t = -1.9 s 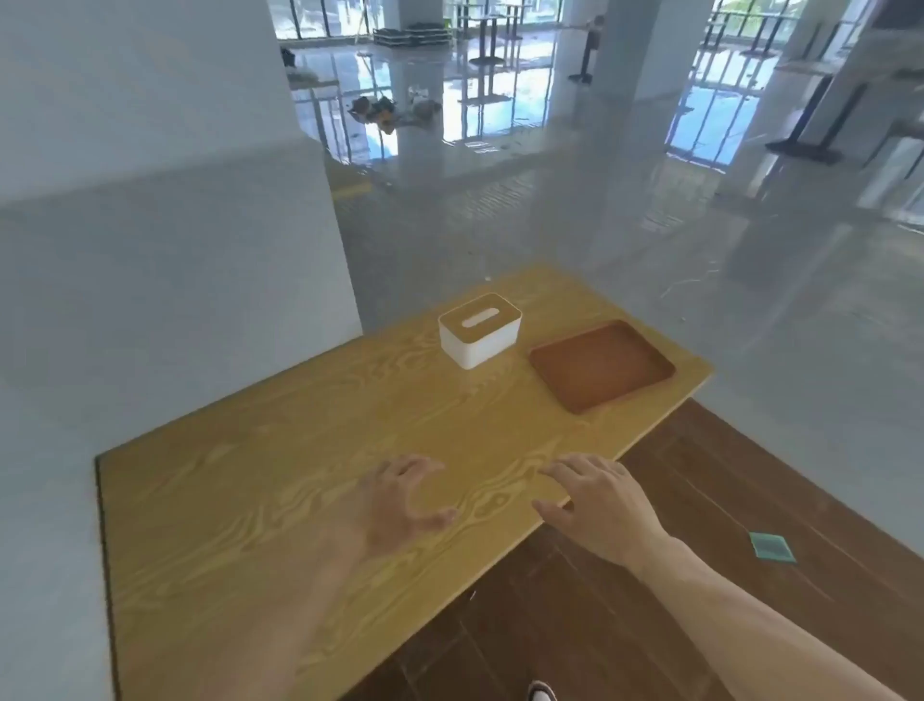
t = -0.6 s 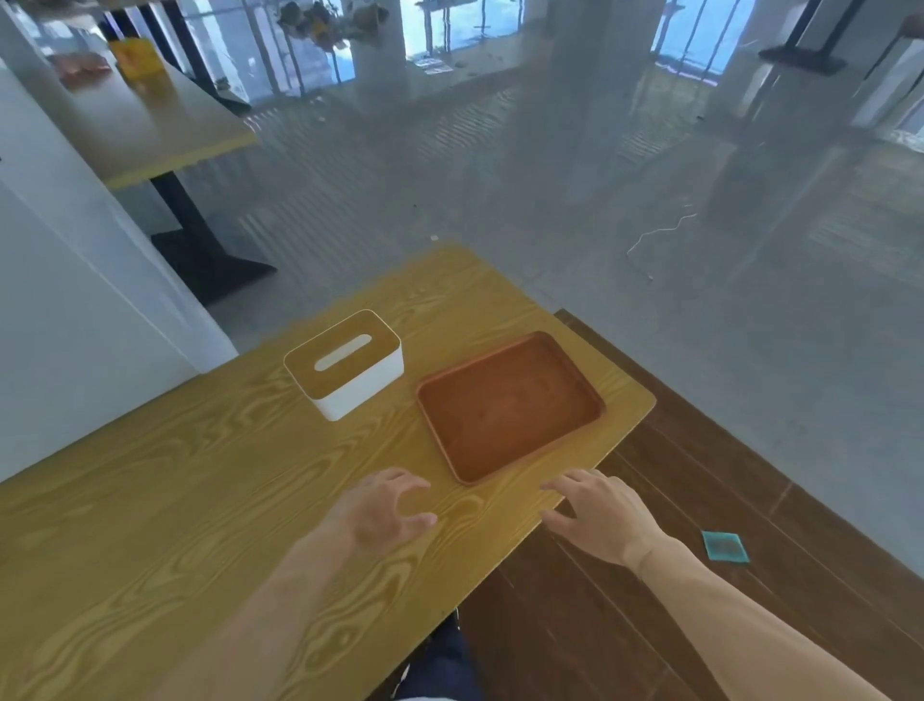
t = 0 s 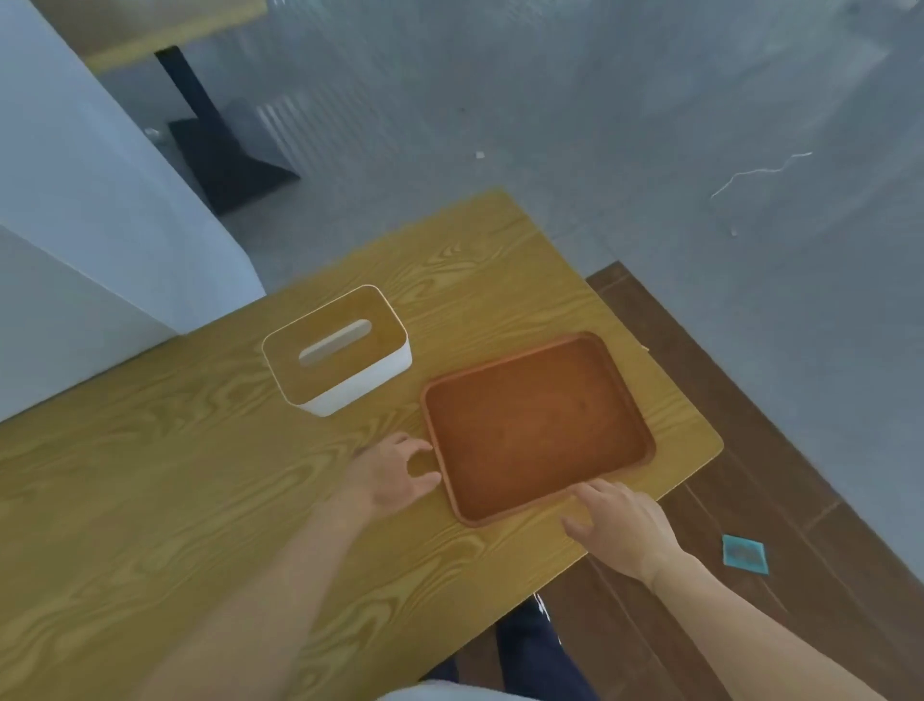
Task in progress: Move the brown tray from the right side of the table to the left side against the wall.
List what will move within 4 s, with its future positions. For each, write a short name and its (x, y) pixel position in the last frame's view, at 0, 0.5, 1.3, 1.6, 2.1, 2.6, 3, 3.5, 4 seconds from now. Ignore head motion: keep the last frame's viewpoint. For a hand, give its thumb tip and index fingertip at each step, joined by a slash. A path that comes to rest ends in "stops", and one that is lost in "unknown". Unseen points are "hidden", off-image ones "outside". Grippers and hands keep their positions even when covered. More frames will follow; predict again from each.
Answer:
brown wooden tray: (537, 426) (537, 426) (523, 422) (457, 456) (172, 663) outside (34, 600) (115, 482) (121, 439)
left hand: (441, 472)/(429, 447) (445, 444)/(422, 425) (421, 458)/(408, 434) (340, 528)/(319, 506) outside outside outside outside (12, 484)/(9, 465)
right hand: (565, 508)/(569, 491) (610, 475)/(626, 481) (597, 470)/(639, 440) (532, 494)/(554, 454) (293, 653)/(325, 566) outside/(166, 649) (139, 618)/(188, 560) (180, 521)/(229, 493) (170, 477)/(213, 462)

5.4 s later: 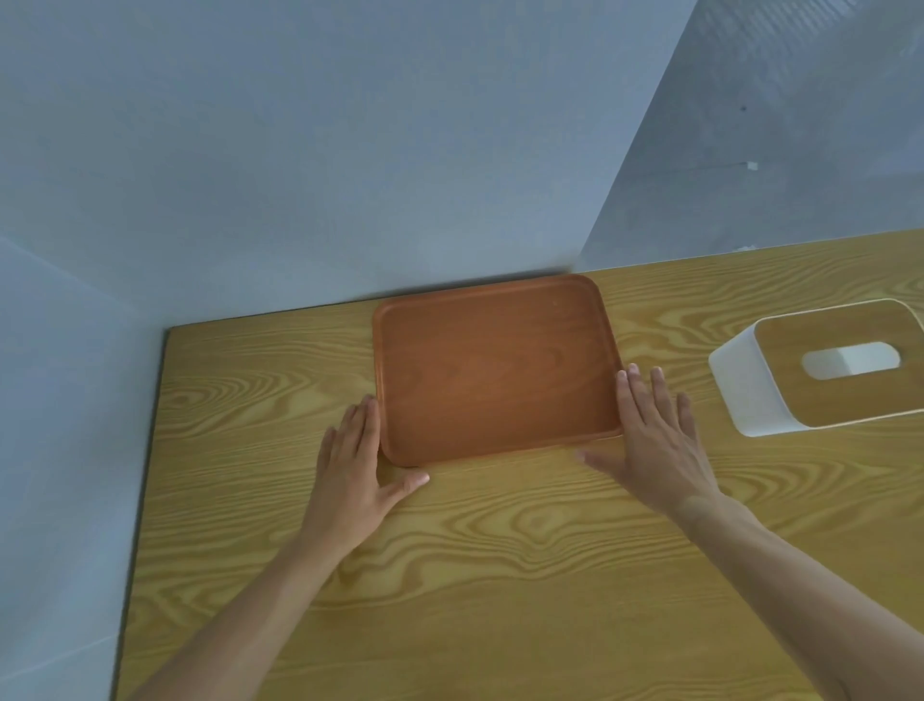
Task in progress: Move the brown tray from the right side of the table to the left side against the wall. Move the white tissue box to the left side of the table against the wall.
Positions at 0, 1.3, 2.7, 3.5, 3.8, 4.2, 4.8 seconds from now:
white tissue box with wooden lid: (830, 367) (830, 367) (830, 367) (823, 370) (821, 369) (838, 384) (699, 484)
left hand: (429, 472)/(368, 398) (433, 445)/(376, 379) (768, 485)/(699, 416) (835, 433)/(779, 299) (823, 429)/(782, 298) (824, 444)/(806, 304) (673, 584)/(627, 399)
right hand: (575, 451)/(628, 371) (577, 426)/(631, 353) outside (894, 426)/(852, 283) (886, 422)/(852, 283) (897, 448)/(883, 302) (757, 565)/(724, 378)

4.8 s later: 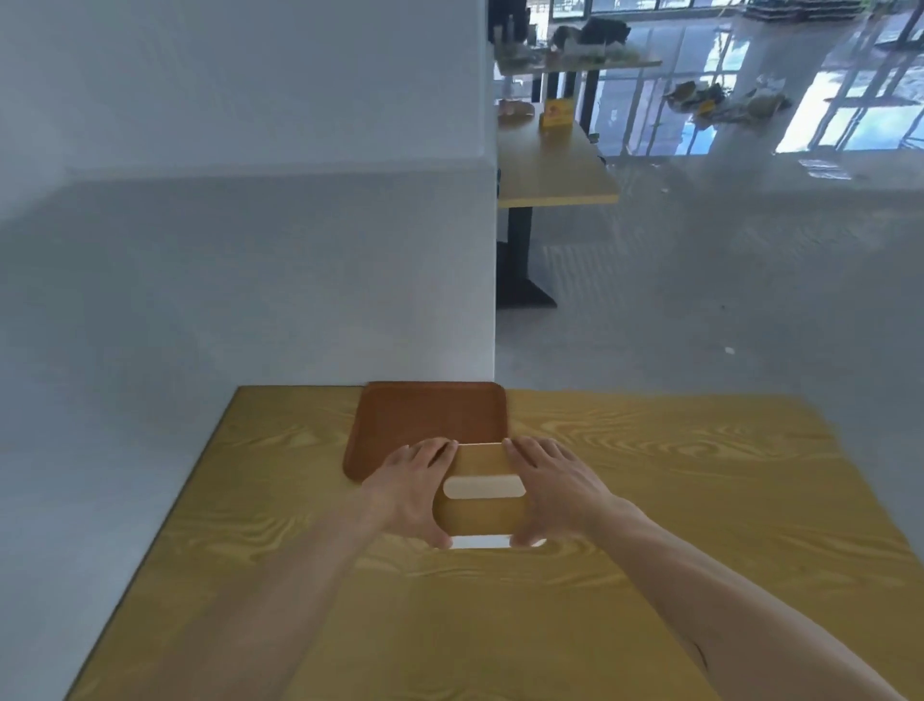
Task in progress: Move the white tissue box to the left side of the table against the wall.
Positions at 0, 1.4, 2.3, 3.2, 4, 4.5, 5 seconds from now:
white tissue box with wooden lid: (482, 494) (238, 533) (236, 458) (232, 454) (232, 402) (237, 388) (229, 386)
left hand: (446, 542)/(446, 436) (203, 579)/(227, 480) (203, 500)/(229, 423) (214, 529)/(204, 469) (214, 456)/(217, 407) (217, 438)/(222, 395) (219, 430)/(210, 394)
right hand: (497, 541)/(497, 431) (253, 574)/(272, 474) (246, 496)/(268, 417) (252, 518)/(275, 463) (255, 448)/(271, 402) (257, 431)/(274, 389) (266, 424)/(279, 400)

